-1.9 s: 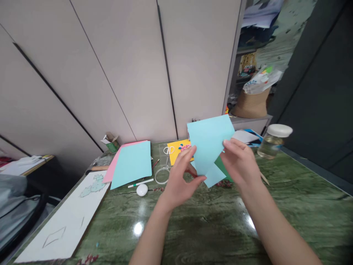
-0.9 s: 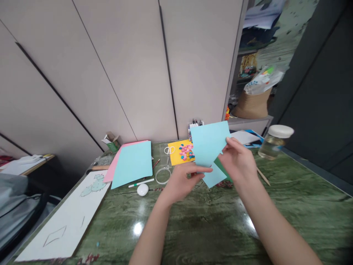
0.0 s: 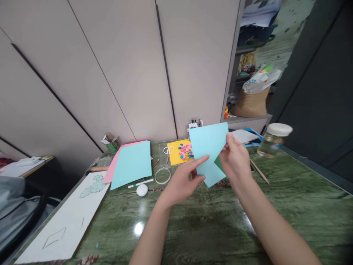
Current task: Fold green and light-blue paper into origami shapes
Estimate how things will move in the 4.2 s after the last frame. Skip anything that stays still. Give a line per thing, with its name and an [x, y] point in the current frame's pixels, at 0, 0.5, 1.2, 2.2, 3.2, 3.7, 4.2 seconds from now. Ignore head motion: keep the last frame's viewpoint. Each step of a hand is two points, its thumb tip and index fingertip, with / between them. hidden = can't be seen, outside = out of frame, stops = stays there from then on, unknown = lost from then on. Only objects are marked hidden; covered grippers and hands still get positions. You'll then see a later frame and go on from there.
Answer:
light-blue paper with a diagonal edge: [207, 142] [199, 140] [198, 142] [194, 138] [204, 129] [199, 132] [193, 134]
left hand: [205, 177]/[209, 156] [201, 173]/[202, 150] [201, 168]/[204, 160] [194, 162]/[179, 156] [193, 161]/[187, 152] [192, 160]/[185, 153] [193, 161]/[188, 155]
right hand: [230, 133]/[229, 147] [227, 134]/[216, 143] [211, 142]/[216, 153] [193, 156]/[198, 161] [194, 155]/[198, 159] [192, 157]/[195, 161] [192, 160]/[197, 164]

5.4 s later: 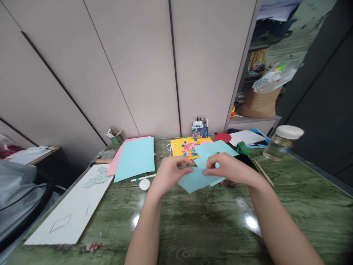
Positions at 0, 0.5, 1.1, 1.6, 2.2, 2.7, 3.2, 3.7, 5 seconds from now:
light-blue paper with a diagonal edge: [197, 179] [202, 173] [202, 178] [205, 180] [202, 176] [208, 178] [207, 178] [203, 185] [204, 174]
left hand: [193, 170]/[196, 166] [196, 173]/[199, 165] [202, 164]/[199, 169] [201, 160]/[200, 165] [198, 161]/[196, 165] [202, 161]/[200, 165] [202, 162]/[201, 166] [202, 160]/[199, 164] [199, 164]/[198, 169]
right hand: [204, 172]/[212, 176] [206, 157]/[208, 159] [205, 155]/[206, 141] [204, 156]/[203, 139] [207, 148]/[210, 136] [202, 157]/[205, 161] [207, 151]/[210, 155] [201, 154]/[204, 158] [208, 146]/[214, 151]

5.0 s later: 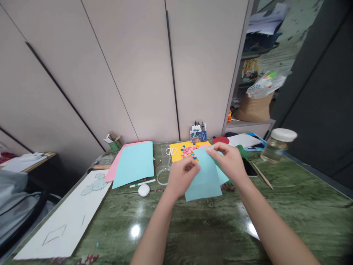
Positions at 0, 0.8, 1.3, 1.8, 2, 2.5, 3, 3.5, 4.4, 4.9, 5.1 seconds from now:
light-blue paper with a diagonal edge: [204, 177] [195, 178] [204, 181] [205, 178] [205, 174] [213, 164] [217, 159] [207, 170] [213, 160] [205, 169] [205, 169]
left hand: [198, 167]/[198, 172] [190, 163]/[185, 166] [198, 167]/[194, 170] [197, 165]/[194, 169] [196, 164]/[193, 169] [193, 164]/[191, 168] [184, 160]/[184, 163] [201, 164]/[198, 161] [189, 160]/[189, 165] [198, 161]/[197, 161] [198, 162]/[197, 163]
right hand: [207, 149]/[212, 154] [199, 164]/[213, 172] [203, 154]/[211, 161] [205, 152]/[216, 160] [208, 150]/[212, 155] [221, 142]/[225, 147] [229, 138]/[229, 141] [205, 151]/[206, 151] [216, 145]/[217, 146] [199, 158]/[199, 158] [198, 160]/[198, 160]

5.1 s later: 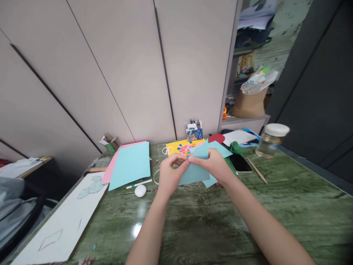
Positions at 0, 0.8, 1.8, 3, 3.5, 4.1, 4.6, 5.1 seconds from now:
light-blue paper with a diagonal edge: [196, 168] [208, 155] [196, 172] [190, 150] [191, 146] [182, 156] [185, 163] [187, 158]
left hand: [190, 161]/[189, 162] [177, 158]/[177, 159] [191, 164]/[189, 170] [176, 156]/[177, 152] [178, 158]/[178, 155] [173, 150]/[177, 150] [175, 154]/[180, 149] [179, 155]/[185, 147]
right hand: [189, 159]/[190, 159] [208, 144]/[209, 144] [206, 146]/[207, 146] [201, 158]/[198, 147] [201, 153]/[199, 146] [195, 166]/[181, 158] [202, 169]/[197, 168] [195, 159]/[196, 151]

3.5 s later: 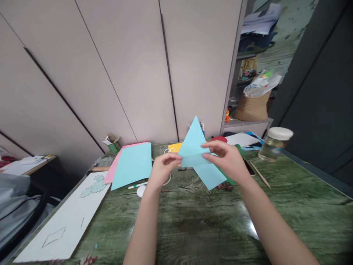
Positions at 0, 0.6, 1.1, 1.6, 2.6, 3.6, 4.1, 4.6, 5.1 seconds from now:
light-blue paper with a diagonal edge: [195, 147] [185, 157] [188, 164] [190, 160] [187, 156] [186, 155] [186, 155] [191, 153] [191, 155]
left hand: [181, 159]/[182, 156] [176, 151]/[181, 151] [178, 155]/[183, 150] [183, 156]/[189, 149] [187, 162]/[181, 144] [187, 159]/[181, 144] [187, 160]/[180, 143] [188, 160]/[171, 142] [191, 165]/[186, 148]
right hand: [204, 155]/[202, 148] [198, 167]/[184, 159] [205, 171]/[200, 169] [199, 160]/[199, 153] [197, 154]/[197, 155] [193, 156]/[197, 160] [193, 156]/[196, 160] [199, 153]/[202, 158] [204, 152]/[203, 158]

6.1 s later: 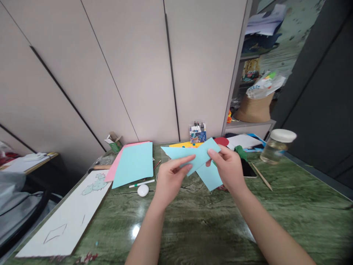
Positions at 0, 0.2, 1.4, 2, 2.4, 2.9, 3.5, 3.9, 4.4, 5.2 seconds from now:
right hand: [208, 150]/[208, 159] [208, 150]/[207, 159] [206, 148]/[207, 157] [208, 147]/[207, 157] [198, 154]/[202, 163] [205, 149]/[208, 160] [205, 149]/[208, 159] [202, 153]/[203, 158] [203, 152]/[205, 161] [204, 154]/[201, 154]

